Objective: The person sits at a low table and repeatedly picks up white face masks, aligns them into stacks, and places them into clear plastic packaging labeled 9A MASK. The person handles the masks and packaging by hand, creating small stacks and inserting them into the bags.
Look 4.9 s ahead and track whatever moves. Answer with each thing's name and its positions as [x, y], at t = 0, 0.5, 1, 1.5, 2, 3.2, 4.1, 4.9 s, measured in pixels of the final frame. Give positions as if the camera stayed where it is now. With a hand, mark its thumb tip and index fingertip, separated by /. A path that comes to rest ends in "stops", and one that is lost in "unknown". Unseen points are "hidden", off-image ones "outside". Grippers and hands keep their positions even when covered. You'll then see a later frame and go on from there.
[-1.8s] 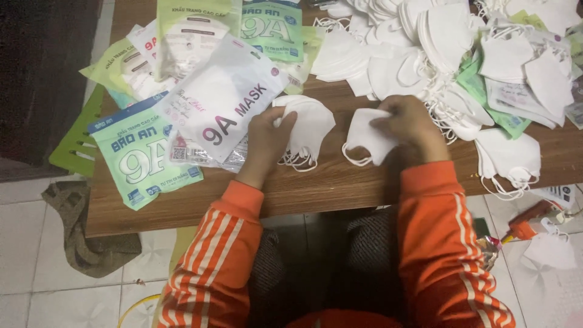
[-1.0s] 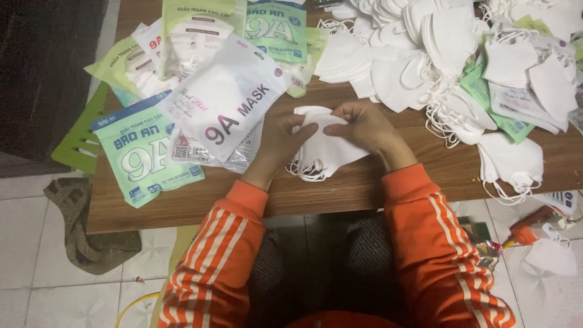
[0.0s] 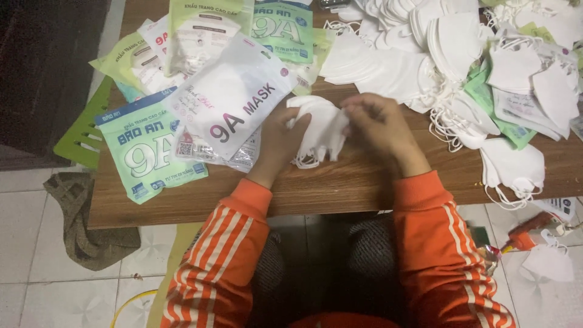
stack of white masks: [314, 128] [315, 126] [321, 155] [287, 96] [275, 89] [319, 109] stops
white folded mask: [333, 132] [333, 135] [330, 152] hidden hidden hidden hidden hidden
loose bunch of white masks: [348, 60] [348, 60] [348, 60] [341, 53] [351, 45] [389, 131] [380, 140] [391, 129]
left hand: [307, 112]/[307, 110] [311, 116]/[312, 113] [326, 129]/[322, 132] [268, 84]/[268, 81] [252, 87]/[255, 77] [301, 91]/[302, 88] stops
right hand: [347, 111]/[339, 106] [346, 124]/[341, 118] [330, 131]/[328, 125] [350, 82]/[346, 63] [369, 52]/[376, 50] [427, 112]/[429, 107] [388, 143]/[390, 108] [444, 133]/[429, 120]

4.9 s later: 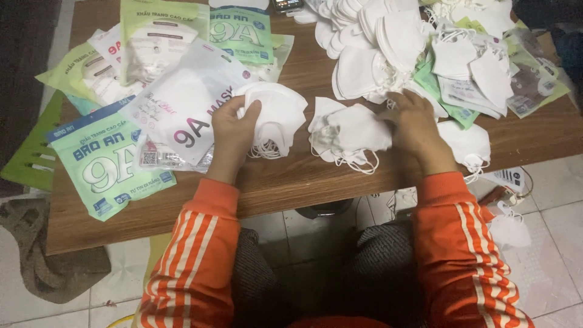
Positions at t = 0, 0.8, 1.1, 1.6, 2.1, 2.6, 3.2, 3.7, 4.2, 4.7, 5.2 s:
stack of white masks: [274, 115] [274, 115] [283, 122] [289, 135] [286, 133] [297, 147] [279, 124] [290, 131] [289, 128] [289, 131] [284, 151]
loose bunch of white masks: [349, 130] [350, 130] [374, 132] stops
white folded mask: hidden hidden hidden [372, 122] [351, 131] [306, 146] hidden hidden hidden hidden hidden
left hand: [256, 101]/[259, 99] [255, 100]/[256, 98] [263, 108]/[264, 104] [279, 119]/[278, 117] [277, 117]/[277, 115] [285, 122]/[287, 124] [256, 108]/[257, 105] [261, 107]/[271, 126] [262, 96]/[261, 100] [273, 102]/[260, 102] [253, 91]/[268, 100]
right hand: [395, 130]/[381, 119] [369, 132]/[368, 115] [366, 130]/[371, 98] [368, 128]/[371, 110] [346, 124]/[352, 108] [296, 133]/[305, 135] [319, 126]/[302, 105] [304, 143]/[310, 121] [295, 154]/[305, 135] [294, 154]/[296, 138] [307, 166]/[298, 149]

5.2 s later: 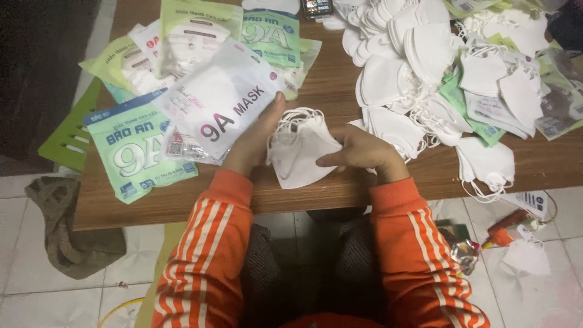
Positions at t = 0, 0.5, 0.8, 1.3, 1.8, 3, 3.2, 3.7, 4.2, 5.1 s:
stack of white masks: [302, 149] [304, 156] [308, 142] [300, 120] [300, 121] [303, 125] stops
left hand: [278, 88]/[291, 99] [285, 92]/[288, 102] [291, 114]/[289, 108] [283, 99]/[285, 106] [280, 104]/[289, 106] [280, 106]/[289, 110] [279, 105]/[289, 108] [281, 107]/[288, 110] [284, 107]/[288, 111] [286, 105]/[287, 111]
right hand: [324, 165]/[317, 149] [322, 157]/[317, 136] [321, 143]/[322, 114] [335, 117]/[333, 85] [327, 121]/[334, 80] [329, 112]/[323, 111] [327, 112]/[323, 96] [327, 111]/[325, 102] [327, 111]/[325, 99] [322, 114]/[322, 96]

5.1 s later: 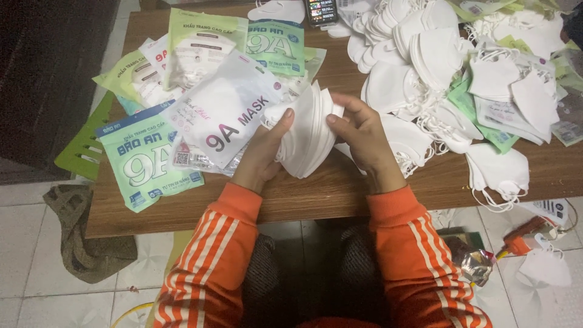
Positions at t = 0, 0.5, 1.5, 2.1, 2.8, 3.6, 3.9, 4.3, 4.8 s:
stack of white masks: [306, 128] [305, 130] [306, 130] [307, 130] [303, 146] [306, 139] [306, 145] [297, 112] [290, 101]
green Bao An 9A bag: [470, 110] [470, 110] [470, 110] [470, 110] [470, 110] [470, 110] [470, 110] [470, 110] [483, 95]
left hand: [291, 108]/[293, 114] [294, 107]/[294, 112] [292, 109]/[295, 111] [293, 109]/[295, 111] [310, 145]/[294, 136] [302, 148]/[300, 135] [294, 161]/[291, 147] [298, 134]/[293, 123] [298, 119]/[288, 121]
right hand: [328, 116]/[328, 98] [329, 115]/[328, 102] [324, 120]/[324, 104] [323, 126]/[324, 104] [315, 159]/[313, 129] [318, 152]/[321, 146] [328, 149]/[332, 147] [468, 119]/[468, 103] [518, 113]/[517, 115]

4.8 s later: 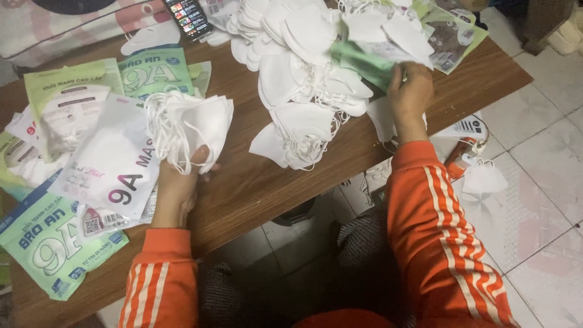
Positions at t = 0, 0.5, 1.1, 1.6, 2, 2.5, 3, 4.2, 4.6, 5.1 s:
stack of white masks: [191, 130] [145, 123] [274, 95] [276, 109] [266, 119] [256, 156] [260, 146] hidden hidden hidden
green Bao An 9A bag: [363, 62] [245, 109] [237, 171] [217, 181] [212, 178] [198, 173] [207, 156] [217, 141] [222, 155] [13, 156]
left hand: [205, 145]/[199, 148] [169, 139]/[163, 142] [281, 185]/[252, 155] [237, 201]/[224, 201] [256, 184]/[245, 175] [247, 154]/[234, 150] [244, 156]/[238, 140] [272, 176]/[270, 158] [214, 171]/[194, 146] [54, 196]/[31, 164]
right hand: [400, 67]/[400, 68] [236, 169]/[230, 130] [269, 95]/[283, 82] [275, 110]/[289, 100] [274, 120]/[275, 106] [252, 155]/[252, 143] [243, 150]/[252, 136] [245, 142]/[249, 130] [246, 130]/[246, 122] [303, 112]/[309, 101]

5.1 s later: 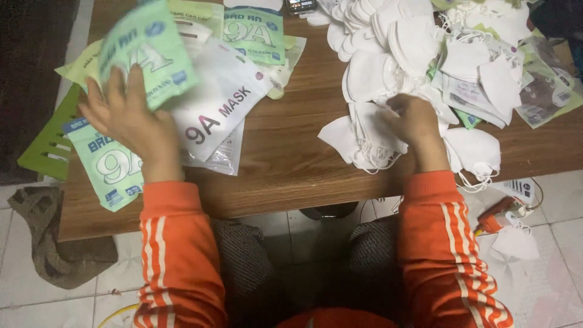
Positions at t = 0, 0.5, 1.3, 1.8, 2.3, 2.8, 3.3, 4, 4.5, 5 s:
green Bao An 9A bag: [146, 56] [141, 105] stops
white folded mask: hidden [363, 122] [363, 122] [363, 123] [325, 133] [302, 131] [305, 137] hidden hidden [254, 177]
left hand: [144, 108]/[141, 71] [287, 123]/[281, 95] [304, 145]/[302, 144] [303, 141]/[300, 144] [306, 124]/[304, 123] [288, 118]/[293, 115] [290, 121]/[288, 139] unknown
right hand: [382, 116]/[391, 107] [364, 137]/[383, 110] [355, 137]/[375, 109] [366, 125]/[374, 110] [330, 141]/[333, 122] [364, 128]/[373, 109] [365, 129]/[372, 110] [312, 52]/[312, 10] [316, 29]/outside [327, 48]/[320, 34]

